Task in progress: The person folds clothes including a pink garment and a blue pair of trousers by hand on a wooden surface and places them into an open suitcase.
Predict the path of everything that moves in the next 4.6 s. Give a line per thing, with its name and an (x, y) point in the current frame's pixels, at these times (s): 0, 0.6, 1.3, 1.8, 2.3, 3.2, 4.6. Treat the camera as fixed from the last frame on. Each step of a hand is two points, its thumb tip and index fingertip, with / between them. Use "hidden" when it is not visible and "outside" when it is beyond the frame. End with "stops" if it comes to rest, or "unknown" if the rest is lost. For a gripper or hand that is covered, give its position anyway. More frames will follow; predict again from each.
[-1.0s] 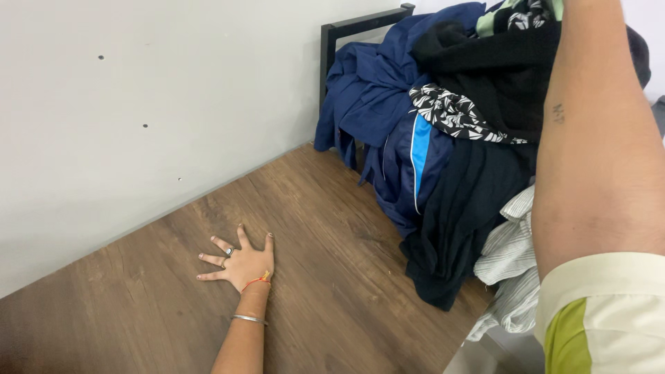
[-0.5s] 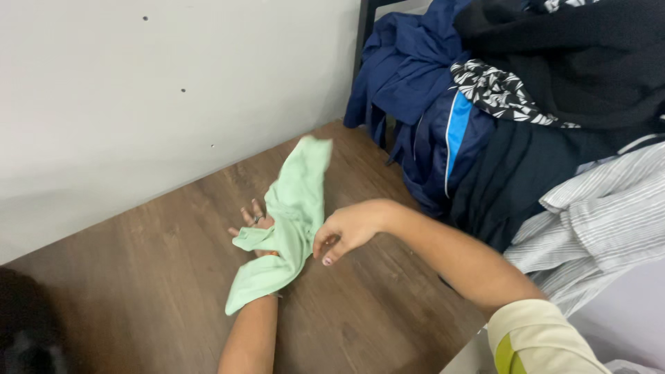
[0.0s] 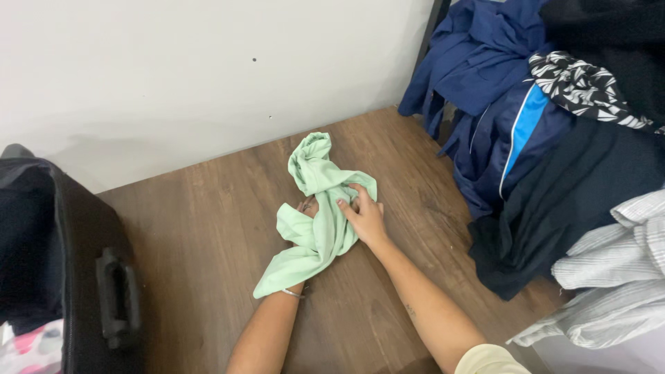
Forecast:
mint green trousers: (324, 213) (314, 214) (316, 245) (326, 269) (328, 263) (272, 222) (275, 241)
left hand: (332, 222)/(330, 200) (281, 215)/(286, 200) (288, 247)/(286, 239) (297, 233)/(288, 238) (330, 248)/(328, 220) (260, 215)/(231, 204) (265, 216)/(243, 199)
right hand: (339, 203)/(349, 188) (330, 213)/(339, 203) (363, 182)/(346, 179) (332, 218)/(347, 218) (336, 215)/(336, 197) (301, 247)/(322, 211) (370, 186)/(384, 191)

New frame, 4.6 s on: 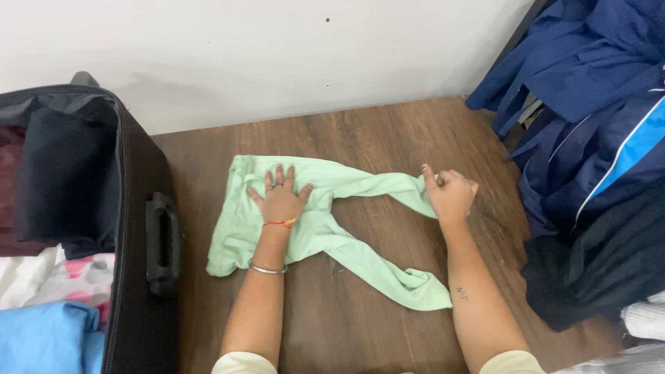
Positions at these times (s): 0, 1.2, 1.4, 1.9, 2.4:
mint green trousers: (317, 213) (307, 209) (303, 190) (296, 186) (305, 188)
left hand: (311, 187)/(290, 166) (292, 220)/(273, 177) (285, 189)/(259, 165) (277, 189)/(247, 165) (273, 181)/(254, 161)
right hand: (426, 173)/(438, 181) (407, 185)/(417, 171) (358, 249)/(368, 227) (427, 202)/(421, 189) (459, 206)/(438, 195)

